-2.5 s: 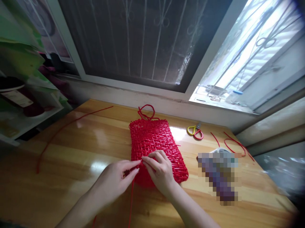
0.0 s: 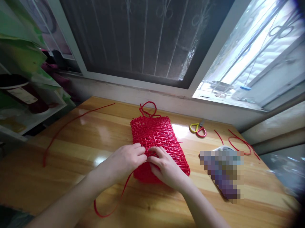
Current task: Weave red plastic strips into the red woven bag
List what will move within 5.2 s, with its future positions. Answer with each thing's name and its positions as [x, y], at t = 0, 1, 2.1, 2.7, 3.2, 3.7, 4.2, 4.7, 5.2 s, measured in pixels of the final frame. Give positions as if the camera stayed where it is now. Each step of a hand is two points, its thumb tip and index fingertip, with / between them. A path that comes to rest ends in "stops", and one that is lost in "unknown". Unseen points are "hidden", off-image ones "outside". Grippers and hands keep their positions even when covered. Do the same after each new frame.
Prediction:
red plastic weaving strip: [107, 215] [117, 220] [125, 218] [131, 212] [136, 201] [138, 199] [137, 192] [141, 200] [145, 210]
left hand: [143, 162]/[142, 164] [139, 160]/[142, 160] [135, 172]/[140, 173] [137, 172]/[138, 178] [139, 170]/[140, 176] [137, 175]/[143, 173] [138, 167]/[140, 172] [141, 168]/[143, 172] [141, 169]/[143, 174]
right hand: [153, 164]/[146, 165] [153, 163]/[144, 164] [149, 168]/[150, 169] [148, 166]/[150, 168] [151, 167]/[152, 172] [153, 169]/[151, 169] [149, 164]/[148, 167] stops

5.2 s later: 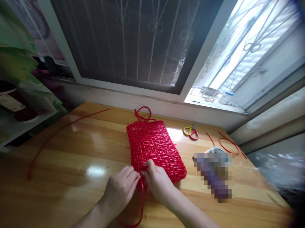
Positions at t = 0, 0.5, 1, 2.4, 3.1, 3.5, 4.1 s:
red plastic weaving strip: [141, 218] [140, 213] [139, 223] [174, 139] [157, 143] stops
left hand: [136, 175]/[138, 181] [137, 174]/[137, 180] [140, 169]/[138, 176] [149, 171]/[142, 153] [147, 168]/[143, 157] [143, 171]/[144, 159] [146, 181]/[152, 164]
right hand: [146, 172]/[145, 172] [146, 171]/[146, 171] [149, 162]/[149, 160] [197, 119]/[196, 123] [169, 139]/[167, 136] [165, 138]/[165, 137] [179, 141]/[177, 138]

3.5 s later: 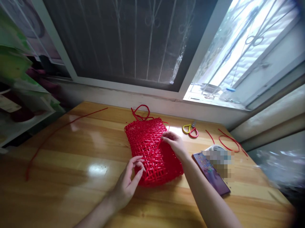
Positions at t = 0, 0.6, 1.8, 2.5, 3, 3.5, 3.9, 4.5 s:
left hand: [140, 170]/[141, 158] [144, 181]/[150, 164] unknown
right hand: [163, 137]/[163, 136] [178, 139]/[176, 136] [173, 140]/[171, 139] [173, 141]/[170, 142] [174, 141]/[171, 141] [175, 141]/[173, 140] [175, 143]/[173, 142] [175, 144]/[173, 144]

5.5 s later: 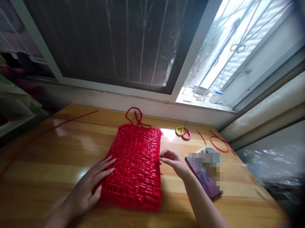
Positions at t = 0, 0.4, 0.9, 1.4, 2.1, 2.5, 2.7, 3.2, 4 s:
red woven bag: [134, 164] [124, 164] [122, 159] [123, 159] [123, 160] [123, 160] [122, 160] [122, 161] [123, 166]
left hand: [102, 182]/[117, 170] [89, 160]/[99, 149] [135, 185]/[138, 165] [134, 185]/[138, 165] [134, 185]/[137, 164] [135, 185]/[137, 166] [134, 184]/[136, 165] [135, 184]/[138, 165] [111, 168]/[115, 160]
right hand: [162, 160]/[162, 157] [146, 171]/[147, 171] [141, 170]/[144, 172] [140, 169]/[143, 168] [139, 168]/[142, 168] [137, 168]/[139, 169] [137, 168]/[139, 169] [143, 173]/[147, 176] [150, 181]/[152, 182]

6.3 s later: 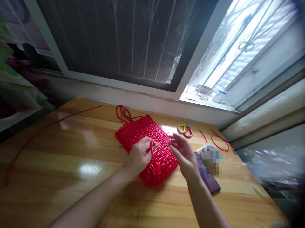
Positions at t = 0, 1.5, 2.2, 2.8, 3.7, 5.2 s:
red plastic weaving strip: [154, 157] [187, 204] [183, 208] [192, 207] [186, 214] [159, 203]
left hand: [157, 147]/[160, 149] [145, 177]/[159, 175] [145, 177]/[159, 173] [144, 178]/[158, 173] [142, 176]/[158, 167] [144, 176]/[153, 167]
right hand: [172, 150]/[171, 139] [163, 159]/[158, 161] [159, 164]/[155, 164] [163, 169]/[159, 167] [163, 173]/[158, 173] [158, 157]/[156, 155]

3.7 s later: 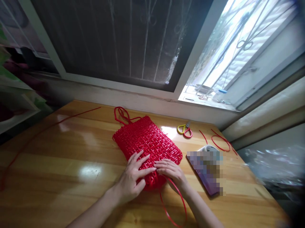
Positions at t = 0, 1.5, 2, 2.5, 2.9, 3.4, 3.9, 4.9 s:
red plastic weaving strip: [184, 218] [157, 208] [192, 186] [190, 191] [198, 208] [187, 217] [190, 203] [182, 193]
left hand: [140, 178]/[156, 169] [142, 179]/[151, 170] [133, 164]/[138, 156] [134, 167]/[141, 161] [136, 167]/[143, 161] [138, 166]/[145, 161] [137, 166]/[145, 161] [141, 164]/[146, 163]
right hand: [161, 175]/[156, 175] [157, 158]/[154, 156] [156, 155]/[154, 153] [150, 160]/[146, 162] [155, 168]/[151, 170] [153, 168]/[150, 171] [151, 165]/[147, 169] [153, 163]/[149, 164]

